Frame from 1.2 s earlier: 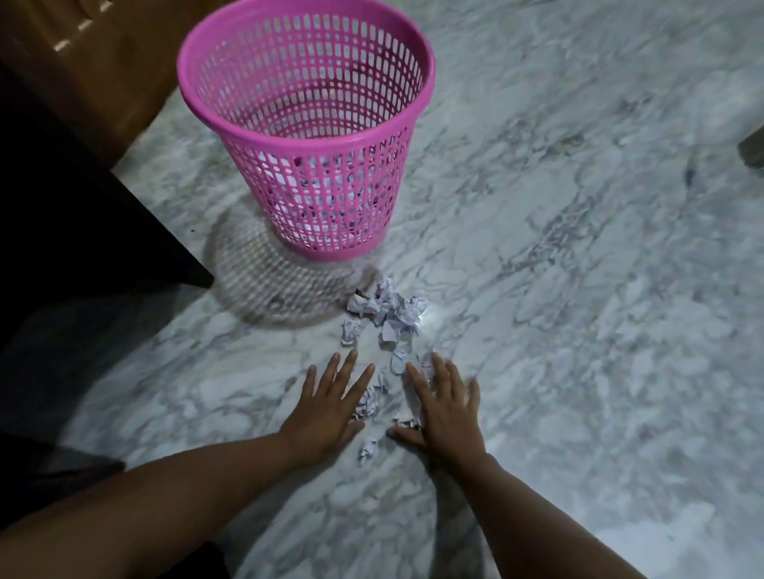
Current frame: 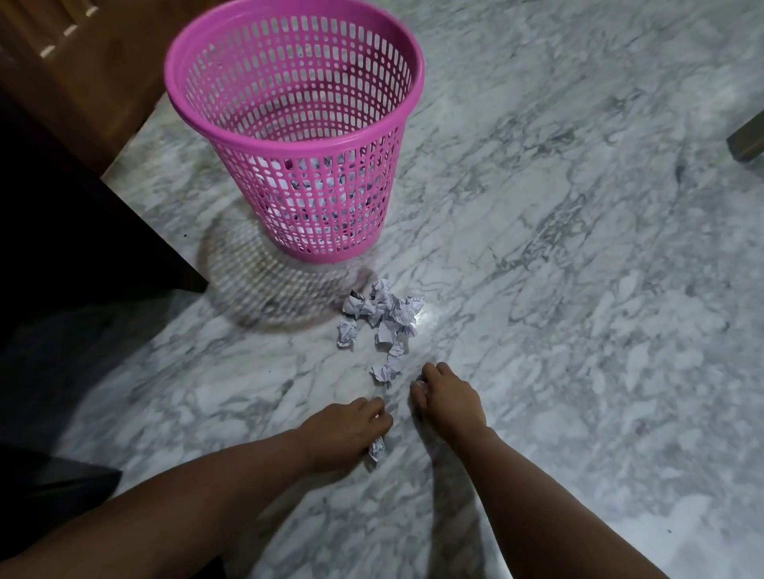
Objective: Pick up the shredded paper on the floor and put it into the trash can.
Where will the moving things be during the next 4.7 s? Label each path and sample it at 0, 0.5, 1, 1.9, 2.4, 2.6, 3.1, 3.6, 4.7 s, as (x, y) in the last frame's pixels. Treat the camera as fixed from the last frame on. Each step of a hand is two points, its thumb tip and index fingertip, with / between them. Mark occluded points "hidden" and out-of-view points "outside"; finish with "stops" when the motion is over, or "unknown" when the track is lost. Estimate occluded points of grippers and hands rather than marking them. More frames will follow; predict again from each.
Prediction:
handful of crumpled white paper scraps: (376, 439) (354, 346) (364, 379) (287, 13) (319, 138) stops
small bunch of white paper scraps: (421, 384) (393, 358) (376, 270) (329, 23) hidden hidden hidden hidden hidden
small clump of crumpled white paper: (369, 303) (369, 303) (369, 303) (369, 303) (369, 303) (369, 303) (369, 303) hidden (350, 332)
wide clump of crumpled white paper: (400, 320) (400, 320) (400, 320) (400, 320) (400, 320) (400, 320) (400, 320) (375, 315) (396, 338)
left hand: (363, 442)/(374, 430) (336, 357)/(349, 334) (364, 381)/(362, 364) (294, 53)/outside (326, 74)/(322, 61) (319, 91)/(324, 91) (306, 88)/(318, 94) (358, 300)/(370, 268) (349, 331)/(344, 335)
right hand: (418, 380)/(426, 384) (377, 363)/(398, 356) (375, 386)/(375, 374) (309, 1)/outside (364, 32)/(349, 7) (361, 55)/(335, 51) (453, 71)/(433, 46) (356, 333)/(374, 306) (387, 339)/(392, 344)

